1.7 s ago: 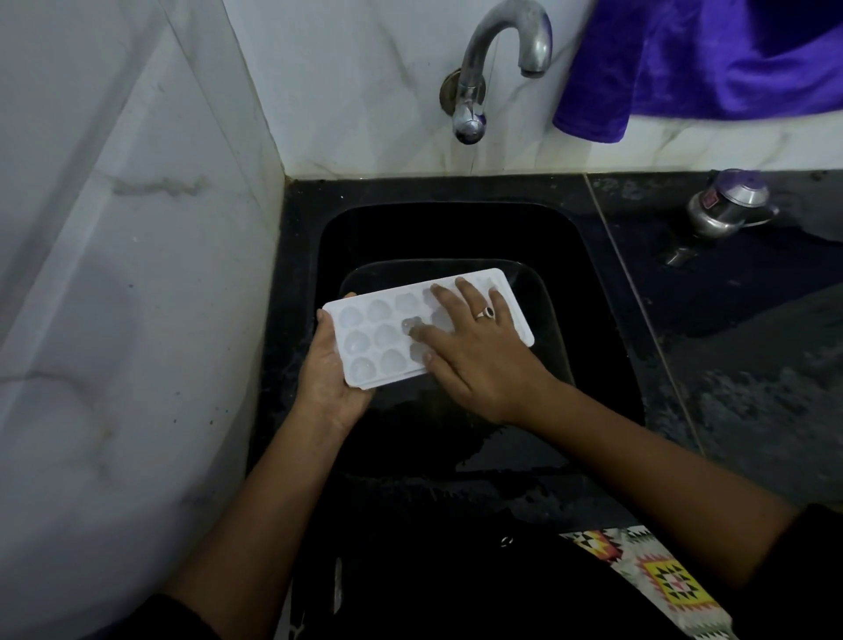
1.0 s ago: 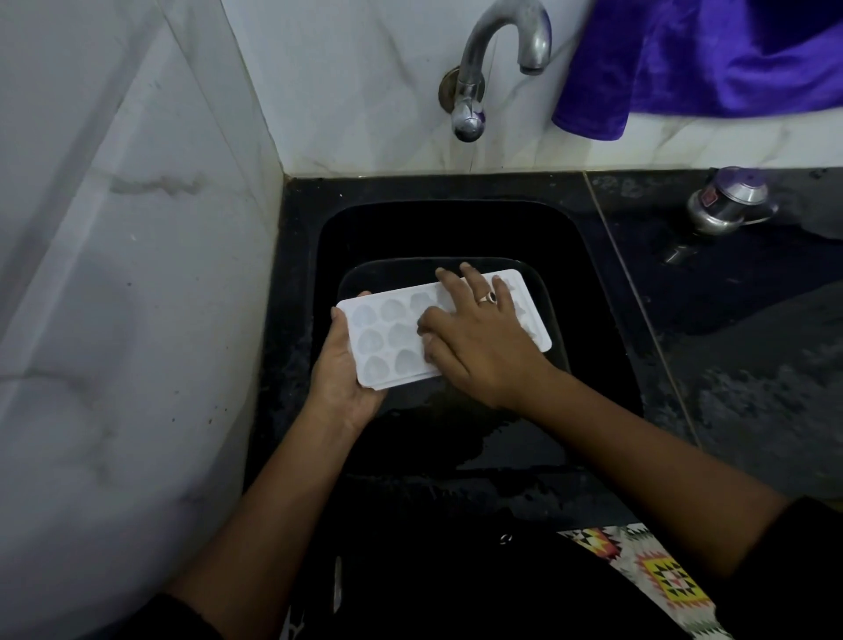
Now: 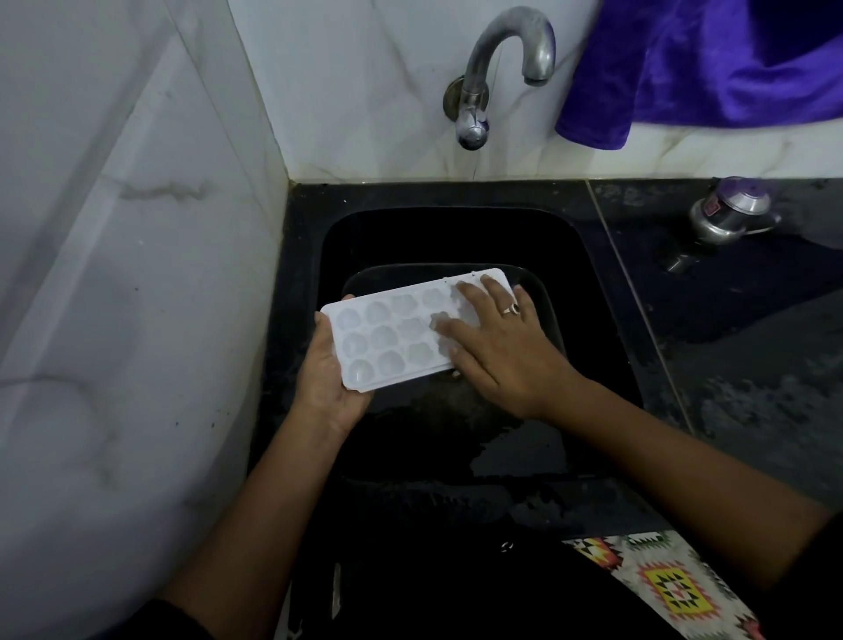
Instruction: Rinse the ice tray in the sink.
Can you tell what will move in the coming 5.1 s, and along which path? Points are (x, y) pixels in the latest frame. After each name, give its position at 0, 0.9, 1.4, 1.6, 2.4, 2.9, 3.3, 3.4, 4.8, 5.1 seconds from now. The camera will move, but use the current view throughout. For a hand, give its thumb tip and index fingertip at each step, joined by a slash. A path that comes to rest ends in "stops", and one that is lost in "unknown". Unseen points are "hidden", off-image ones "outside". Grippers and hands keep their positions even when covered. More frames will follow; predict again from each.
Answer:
right hand: (454, 341)/(443, 322) (448, 340)/(442, 323) (447, 328)/(460, 333) (446, 338)/(434, 323) (442, 337)/(456, 341) (451, 329)/(446, 325) (445, 333)/(440, 323) (448, 333)/(439, 322) (466, 316)/(479, 330) (471, 324)/(461, 322)

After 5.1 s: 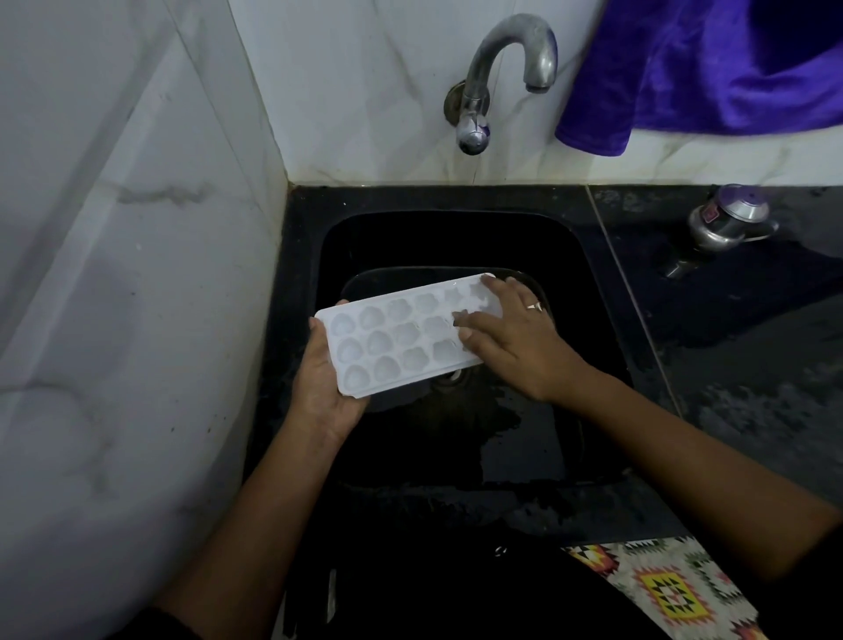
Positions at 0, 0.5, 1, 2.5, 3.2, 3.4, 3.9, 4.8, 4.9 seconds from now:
white plastic ice tray: (418, 334) (434, 339) (415, 327) (413, 330) (408, 324) stops
left hand: (332, 310)/(372, 308) (344, 313)/(381, 311) (328, 306)/(366, 302) (329, 304)/(372, 299) (313, 308)/(353, 300) stops
right hand: (470, 330)/(460, 328) (472, 324)/(479, 337) (498, 334)/(490, 308) (475, 338)/(480, 317) (488, 343)/(491, 313) (489, 347)/(493, 329) (478, 356)/(486, 338) (486, 349)/(487, 319) (482, 347)/(489, 307)

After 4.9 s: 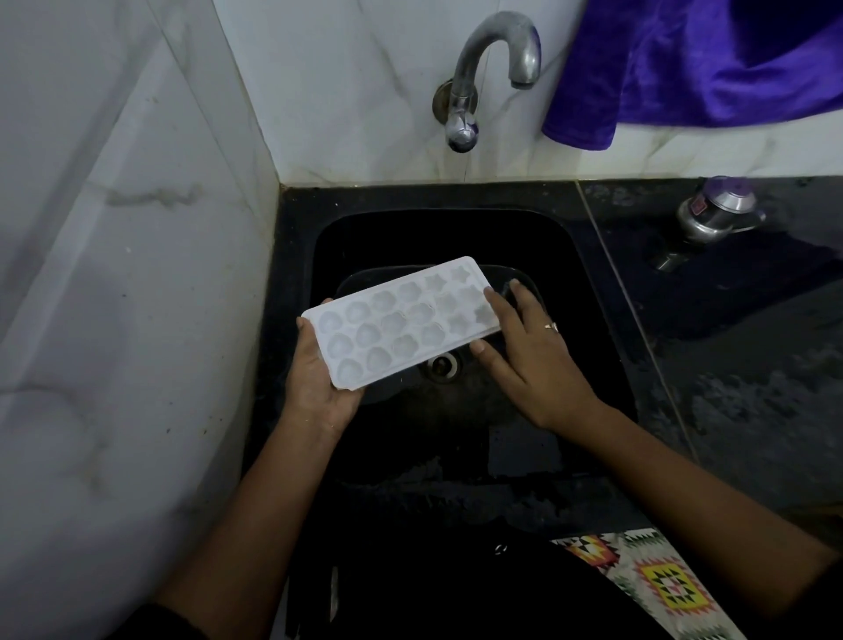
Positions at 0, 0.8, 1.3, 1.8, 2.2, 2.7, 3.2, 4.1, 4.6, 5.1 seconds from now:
left hand: (311, 311)/(350, 302) (328, 304)/(366, 301) (318, 306)/(356, 302) (318, 304)/(357, 298) (315, 304)/(353, 300) (314, 307)/(355, 301) (322, 303)/(359, 303) (321, 303)/(360, 301) (327, 305)/(365, 303) (315, 304)/(357, 298)
right hand: (475, 342)/(481, 302) (461, 344)/(470, 334) (454, 357)/(461, 338) (448, 353)/(461, 338) (458, 354)/(459, 333) (460, 355)/(460, 335) (444, 357)/(444, 345) (439, 359)/(439, 342) (449, 347)/(447, 338) (444, 358)/(438, 338)

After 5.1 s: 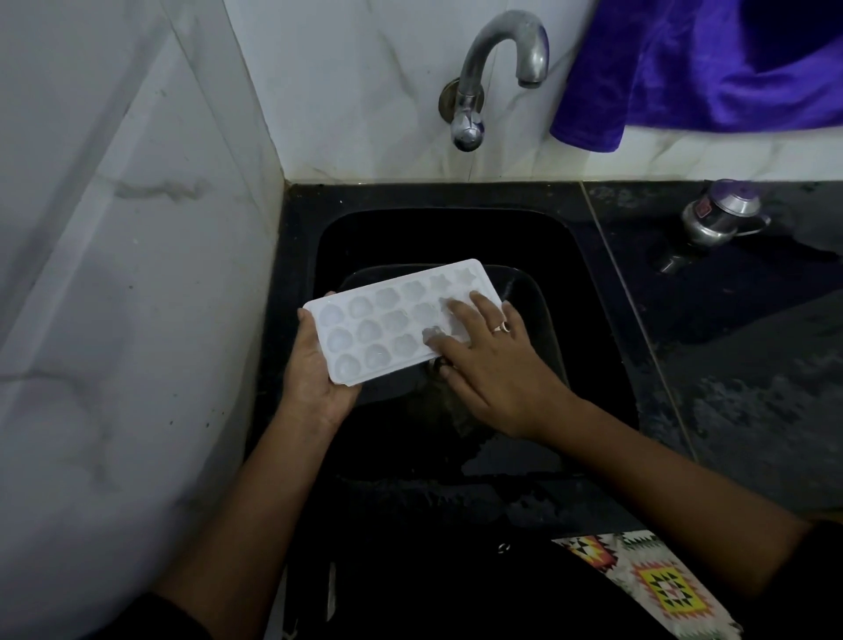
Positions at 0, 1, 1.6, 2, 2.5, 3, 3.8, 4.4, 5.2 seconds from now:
white plastic ice tray: (408, 322) (417, 320) (426, 321) (428, 321) (427, 323) (416, 324) stops
right hand: (447, 356)/(440, 336) (446, 344)/(444, 334) (428, 359)/(425, 346) (425, 368)/(422, 348) (431, 355)/(427, 344) (429, 368)/(421, 349) (420, 356)/(415, 347) (414, 358)/(420, 350) (426, 352)/(421, 340)

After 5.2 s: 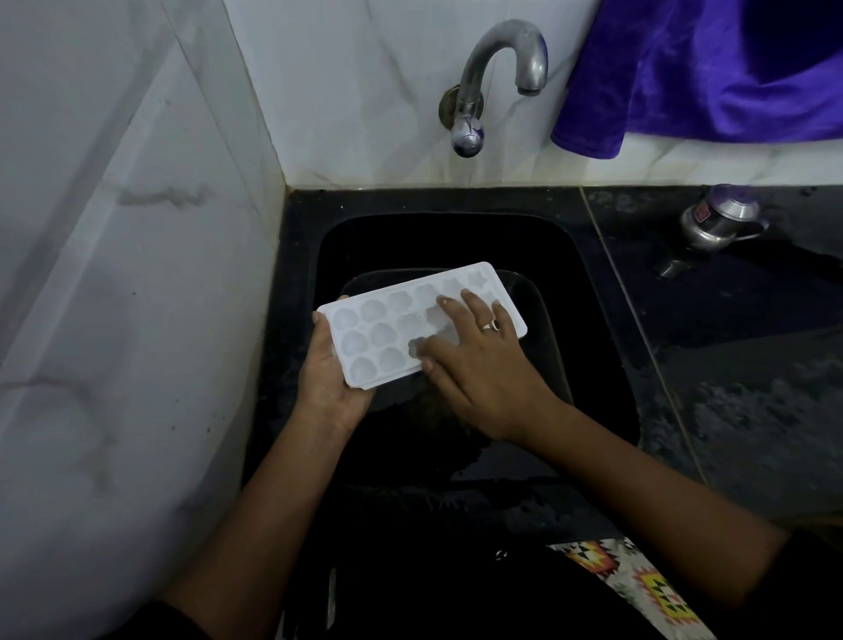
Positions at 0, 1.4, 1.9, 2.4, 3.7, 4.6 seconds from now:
white plastic ice tray: (421, 325) (427, 328) (426, 330) (434, 334) (442, 335) (443, 337)
left hand: (331, 304)/(376, 300) (331, 309)/(374, 303) (332, 310)/(373, 308) (338, 308)/(379, 310) (341, 310)/(399, 315) (338, 312)/(388, 314)
right hand: (428, 358)/(422, 345) (402, 374)/(403, 367) (409, 381)/(404, 369) (408, 380)/(405, 369) (389, 394)/(381, 378) (387, 391)/(379, 377)

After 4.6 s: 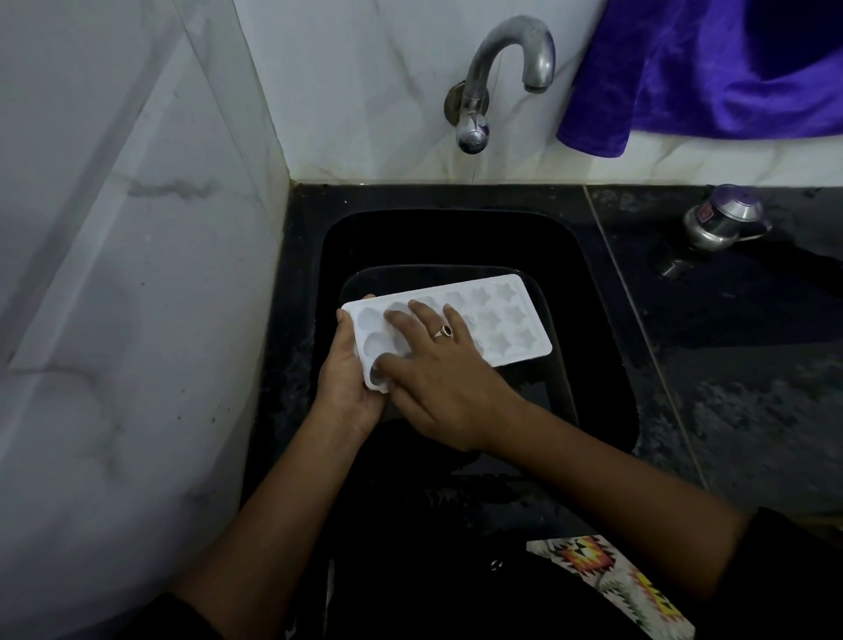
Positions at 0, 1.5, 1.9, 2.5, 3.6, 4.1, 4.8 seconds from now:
white plastic ice tray: (445, 333) (448, 319) (438, 304) (451, 294) (450, 265) (425, 261) (426, 250)
left hand: (342, 306)/(391, 309) (349, 296)/(402, 302) (351, 281)/(398, 272) (354, 268)/(377, 274) (370, 254)/(388, 254) (347, 233)/(384, 238) (346, 226)/(388, 230)
right hand: (390, 385)/(382, 371) (402, 385)/(392, 358) (474, 345)/(457, 295) (516, 303)/(517, 277) (530, 262)/(526, 237) (494, 188)/(491, 195) (462, 113)/(467, 131)

